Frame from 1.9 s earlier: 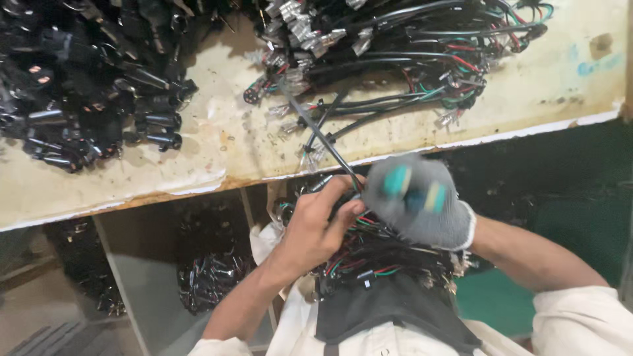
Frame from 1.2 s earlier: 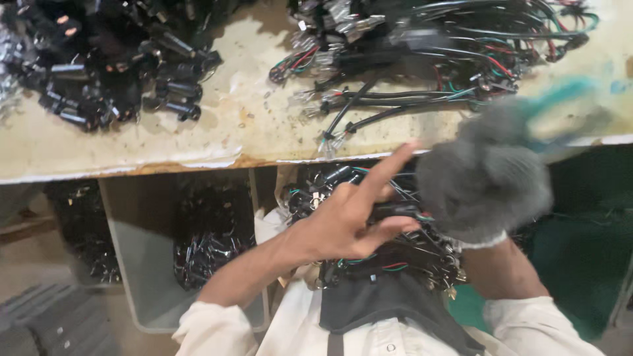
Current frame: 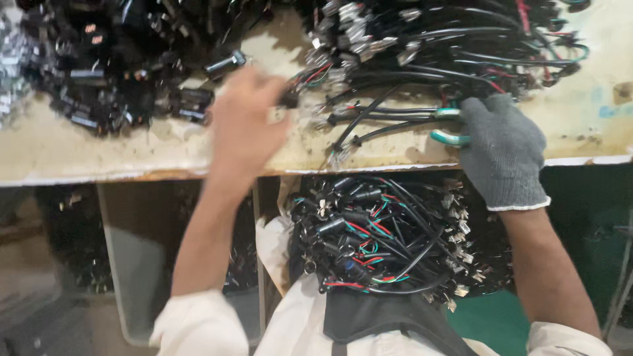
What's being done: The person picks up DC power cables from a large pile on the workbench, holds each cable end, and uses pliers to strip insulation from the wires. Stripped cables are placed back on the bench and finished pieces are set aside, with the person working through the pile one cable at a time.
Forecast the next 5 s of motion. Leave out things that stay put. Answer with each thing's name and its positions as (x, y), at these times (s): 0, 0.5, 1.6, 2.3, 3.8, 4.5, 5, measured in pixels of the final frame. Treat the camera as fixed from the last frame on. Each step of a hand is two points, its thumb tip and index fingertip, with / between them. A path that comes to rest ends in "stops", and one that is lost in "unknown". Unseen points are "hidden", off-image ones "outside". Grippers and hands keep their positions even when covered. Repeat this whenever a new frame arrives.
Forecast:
teal-handled pliers: (453, 127) (456, 122) (381, 273) (466, 99) (487, 123) (517, 154) (525, 142)
black key switch barrel: hidden hidden (363, 206) (362, 220) (357, 272) stops
black cable with colored wires: (401, 112) (398, 111) (347, 141) (327, 150) (418, 285) stops
black key switch barrel: (285, 99) (272, 75) (272, 75) (272, 75) (256, 87) (339, 184) (371, 189)
black cable with colored wires: hidden hidden (406, 121) (406, 121) (406, 121) (406, 121) (431, 114)
left hand: (294, 109)/(290, 72) (235, 102)/(202, 68) (366, 211)/(374, 197) (355, 225)/(355, 181) (268, 102)/(262, 80) (338, 178)/(347, 178) (372, 205)/(370, 177)
right hand: (460, 144)/(470, 118) (463, 141)/(470, 113) (394, 243)/(388, 228) (406, 126)/(416, 122) (498, 132)/(503, 113) (511, 146)/(514, 129) (533, 140)/(530, 121)

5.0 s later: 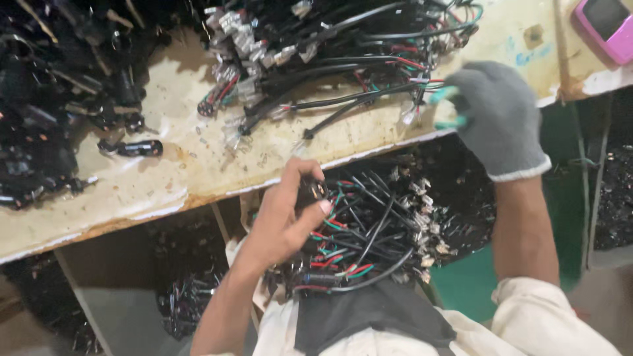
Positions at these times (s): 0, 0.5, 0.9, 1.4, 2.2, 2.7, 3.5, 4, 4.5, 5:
teal-handled pliers: (450, 109) (444, 144) (470, 95) (518, 203) (461, 113) (410, 131) (534, 210) (390, 74) (377, 146) (409, 137)
black key switch barrel: (313, 192) (315, 193) (338, 199) (335, 204) (312, 272) (312, 272) hidden hidden hidden hidden
black cable with colored wires: (356, 102) (377, 97) (363, 97) (292, 146) (393, 265) (393, 265) hidden hidden hidden hidden
black key switch barrel: (141, 149) (141, 149) (141, 149) (141, 149) (130, 151) (311, 188) (330, 230) (302, 220) hidden hidden
black cable with colored wires: hidden hidden hidden (366, 96) (366, 96) (353, 113) (290, 181) (378, 254) hidden hidden
black key switch barrel: hidden hidden hidden hidden hidden hidden hidden hidden (134, 102) (306, 190)
black cable with colored wires: hidden hidden hidden hidden hidden hidden hidden hidden (326, 97) (316, 105)
left hand: (321, 205)/(314, 178) (329, 208)/(327, 172) (343, 209)/(351, 182) (343, 218)/(342, 195) (177, 161)/(168, 140) (312, 197)/(313, 172) (345, 235)/(341, 202) (324, 255)/(331, 211) (153, 104)/(125, 102) (305, 198)/(311, 177)
right hand: (458, 104)/(448, 87) (454, 130)/(459, 112) (409, 132)/(417, 119) (389, 192)/(392, 188) (454, 120)/(458, 97) (411, 134)/(423, 114) (388, 201)/(392, 192) (393, 77)/(406, 69) (386, 150)/(387, 127) (374, 156)/(380, 129)

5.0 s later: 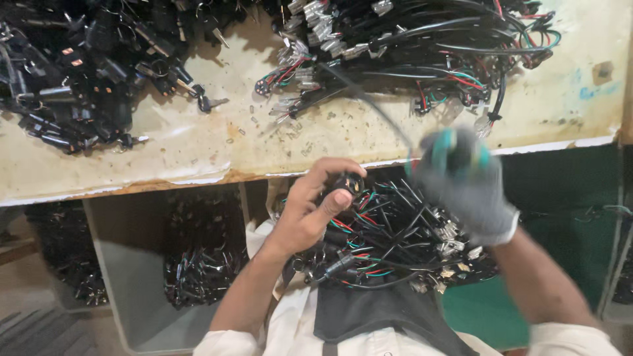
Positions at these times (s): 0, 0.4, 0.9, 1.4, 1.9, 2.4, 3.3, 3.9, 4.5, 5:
teal-handled pliers: (461, 151) (465, 200) (473, 133) (418, 148) (446, 225) (540, 96) (457, 128) (562, 255) (382, 141) (410, 103)
black key switch barrel: (347, 186) (354, 197) (346, 208) hidden hidden hidden hidden hidden hidden hidden
black cable with colored wires: (371, 104) (303, 130) hidden hidden hidden hidden hidden hidden hidden hidden
black key switch barrel: hidden hidden hidden hidden (362, 173) (309, 169) (357, 201) (355, 222) hidden hidden
black cable with colored wires: hidden hidden hidden (358, 106) (346, 132) hidden hidden hidden hidden hidden
black cable with colored wires: hidden hidden hidden hidden (384, 109) (384, 109) (356, 111) (305, 183) hidden hidden
left hand: (347, 193)/(353, 173) (359, 203)/(356, 181) (356, 231)/(375, 180) (192, 25)/outside (378, 173)/(382, 136) (320, 181)/(331, 132) (361, 203)/(376, 195) (364, 228)/(366, 207) (337, 253)/(345, 206) (263, 63)/(239, 45)
right hand: (420, 164)/(431, 138) (389, 193)/(391, 178) (421, 139)/(427, 124) (421, 150)/(433, 139) (427, 208)/(424, 200) (499, 102)/(484, 81) (421, 133)/(432, 131) (412, 210)/(416, 199) (391, 138)/(397, 126) (409, 111)/(423, 87)

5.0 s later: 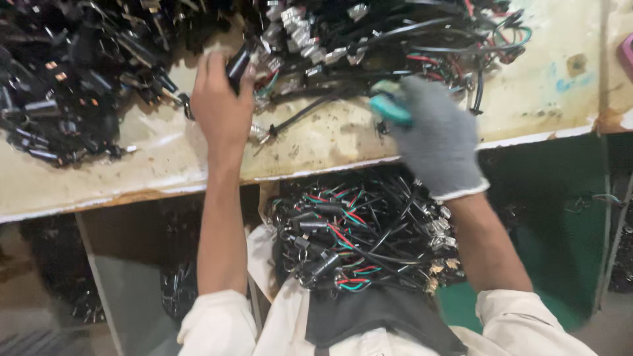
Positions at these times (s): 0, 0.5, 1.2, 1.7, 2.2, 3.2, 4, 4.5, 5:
teal-handled pliers: (393, 102) (417, 132) (422, 138) (418, 132) (422, 142) (451, 136) (441, 131) (404, 191) (509, 291)
black key switch barrel: (237, 65) (317, 160) (381, 153) (354, 142) (355, 144) (346, 154) (325, 204) (337, 202) (343, 223)
black cable with colored wires: hidden (357, 103) (353, 102) (341, 99) (346, 102) (352, 100) (357, 115) (300, 156) (301, 169)
left hand: (248, 70)/(223, 53) (330, 167)/(320, 152) (382, 150)/(376, 135) (373, 138)/(361, 137) (367, 149)/(358, 133) (355, 162)/(349, 125) (343, 222)/(352, 186) (360, 221)/(355, 189) (357, 242)/(354, 203)
right hand: (392, 110)/(404, 86) (422, 131)/(427, 123) (407, 146)/(409, 128) (398, 148)/(397, 136) (397, 152)/(396, 141) (454, 141)/(446, 114) (385, 158)/(390, 149) (373, 182)/(372, 183) (471, 242)/(457, 251)

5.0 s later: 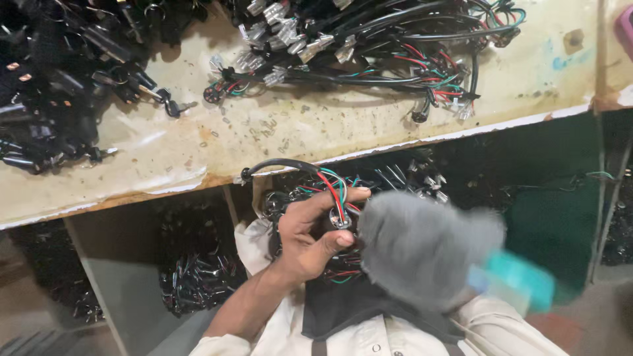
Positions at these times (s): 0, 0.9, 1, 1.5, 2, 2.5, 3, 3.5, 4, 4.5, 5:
teal-handled pliers: (509, 283) (470, 89) (378, 87) (367, 164) (366, 148) (416, 194) (363, 178) (388, 207) (366, 112) (384, 116) (386, 232)
black key switch barrel: (338, 220) (335, 202) (310, 212) hidden hidden hidden hidden hidden hidden hidden hidden
black cable with colored wires: (292, 164) (462, 247) (392, 248) hidden hidden hidden hidden hidden hidden hidden hidden
black key switch barrel: hidden hidden hidden hidden (191, 85) (310, 189) (326, 196) (333, 199) (297, 188) (241, 187) (323, 200)
black cable with colored wires: hidden hidden hidden (299, 118) (304, 111) (300, 144) (270, 157) (283, 147) (294, 84) (300, 86) (274, 157)
left hand: (353, 236)/(349, 196) (332, 223)/(369, 178) (336, 277)/(344, 222) (185, 105)/(166, 87) (204, 90)/(181, 80) (308, 203)/(316, 181) (337, 195)/(339, 184) (342, 198)/(346, 185) (296, 190)/(308, 186) (247, 197)/(243, 159) (334, 203)/(344, 178)
right hand: (470, 234)/(455, 243) (414, 80)/(421, 71) (399, 87)/(386, 71) (377, 157)/(361, 135) (378, 159)/(368, 136) (353, 193)/(354, 190) (344, 191)/(341, 175) (358, 197)/(356, 193) (379, 118)/(374, 97) (374, 123)/(379, 95) (354, 214)/(357, 200)

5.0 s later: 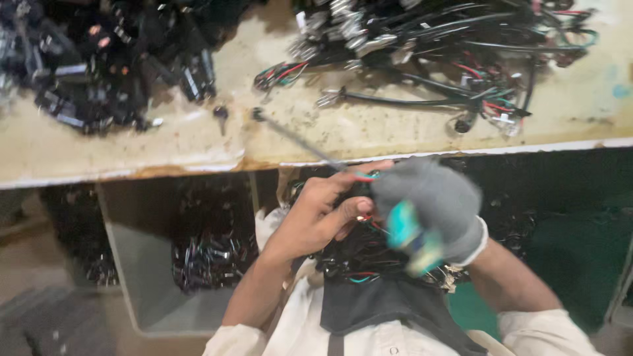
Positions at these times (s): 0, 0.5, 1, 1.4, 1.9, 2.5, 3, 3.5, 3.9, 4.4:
teal-handled pliers: (413, 239) (601, 221) (506, 94) (273, 73) (452, 125) (408, 145) (403, 148) (422, 176) (447, 152) (417, 138)
black key switch barrel: (354, 198) (365, 215) (340, 205) (339, 205) (339, 205) hidden hidden hidden hidden hidden
black cable with colored wires: (312, 149) (318, 172) (462, 273) hidden hidden hidden hidden hidden hidden hidden
black key switch barrel: (191, 84) (191, 84) (191, 84) (191, 84) (220, 67) (321, 156) (355, 173) (355, 171) (350, 159) (340, 158)
black cable with colored wires: hidden hidden hidden hidden (390, 78) (352, 92) (353, 91) (341, 116) (337, 114) (341, 98)
black cable with colored wires: hidden hidden hidden hidden hidden (364, 81) (363, 80) (357, 88) (356, 101) (352, 102)
left hand: (367, 203)/(378, 179) (372, 227)/(382, 199) (339, 255)/(362, 204) (302, 213)/(303, 190) (231, 79)/(208, 66) (331, 177)/(326, 146) (377, 177)/(372, 151) (374, 166)/(379, 170) (376, 163)/(379, 140) (357, 157)/(344, 131)
right hand: (383, 216)/(389, 203) (472, 205)/(466, 203) (433, 99)/(439, 79) (286, 74)/(264, 42) (440, 123)/(460, 91) (422, 153)/(425, 128) (406, 144)/(418, 117) (396, 194)/(399, 178) (409, 161)/(409, 149) (429, 151)/(429, 118)

